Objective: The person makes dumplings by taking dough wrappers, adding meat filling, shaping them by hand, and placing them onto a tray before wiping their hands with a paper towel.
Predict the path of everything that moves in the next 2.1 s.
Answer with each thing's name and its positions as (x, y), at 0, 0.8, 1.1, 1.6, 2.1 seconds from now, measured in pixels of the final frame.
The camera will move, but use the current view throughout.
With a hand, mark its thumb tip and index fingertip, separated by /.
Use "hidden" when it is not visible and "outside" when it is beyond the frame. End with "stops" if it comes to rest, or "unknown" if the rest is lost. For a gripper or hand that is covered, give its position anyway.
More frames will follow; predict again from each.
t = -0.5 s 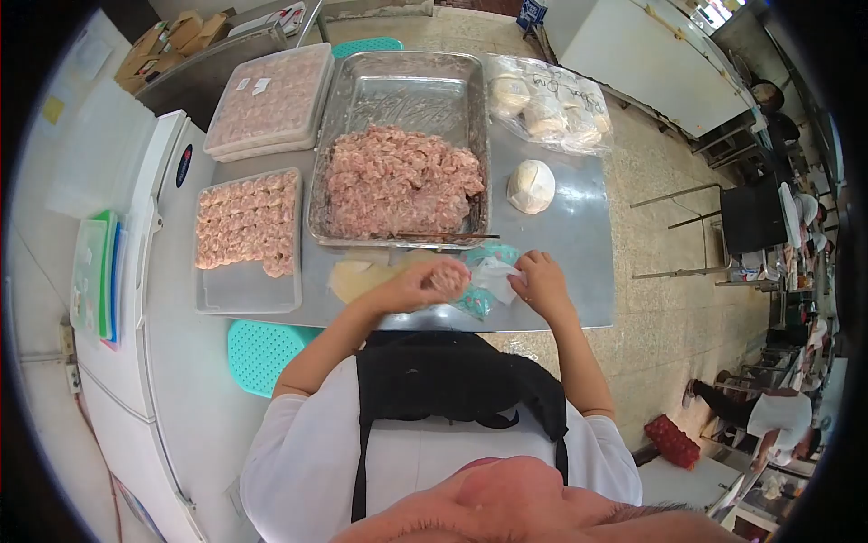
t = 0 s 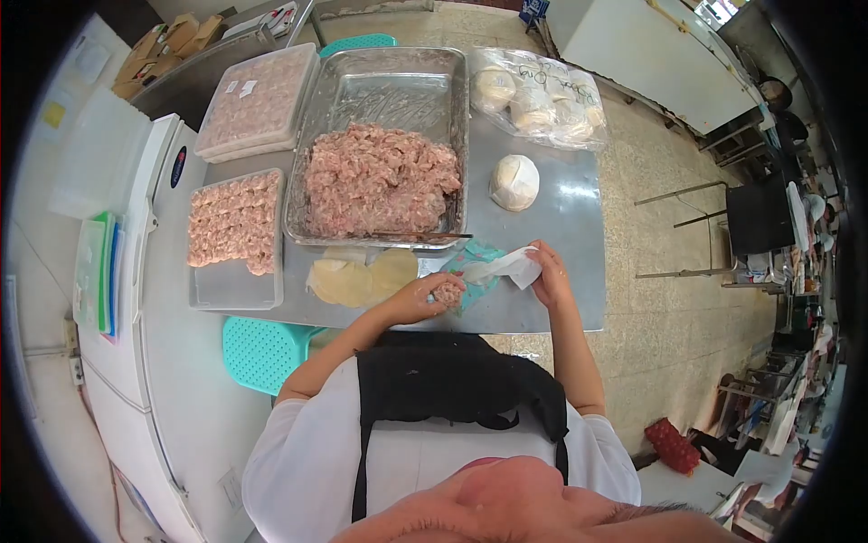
white paper towel: (513, 267) (512, 275) (483, 277) (548, 225) (528, 254)
meat-filled dumpling: (446, 292) (453, 276) (455, 281) (446, 279) (436, 273)
left hand: (446, 307)/(462, 287) (455, 288)/(466, 266) (453, 295)/(465, 273) (448, 292)/(459, 272) (441, 291)/(447, 256)
right hand: (527, 254)/(525, 252) (538, 274)/(536, 263) (484, 289)/(489, 263) (556, 231)/(553, 220) (537, 250)/(531, 235)

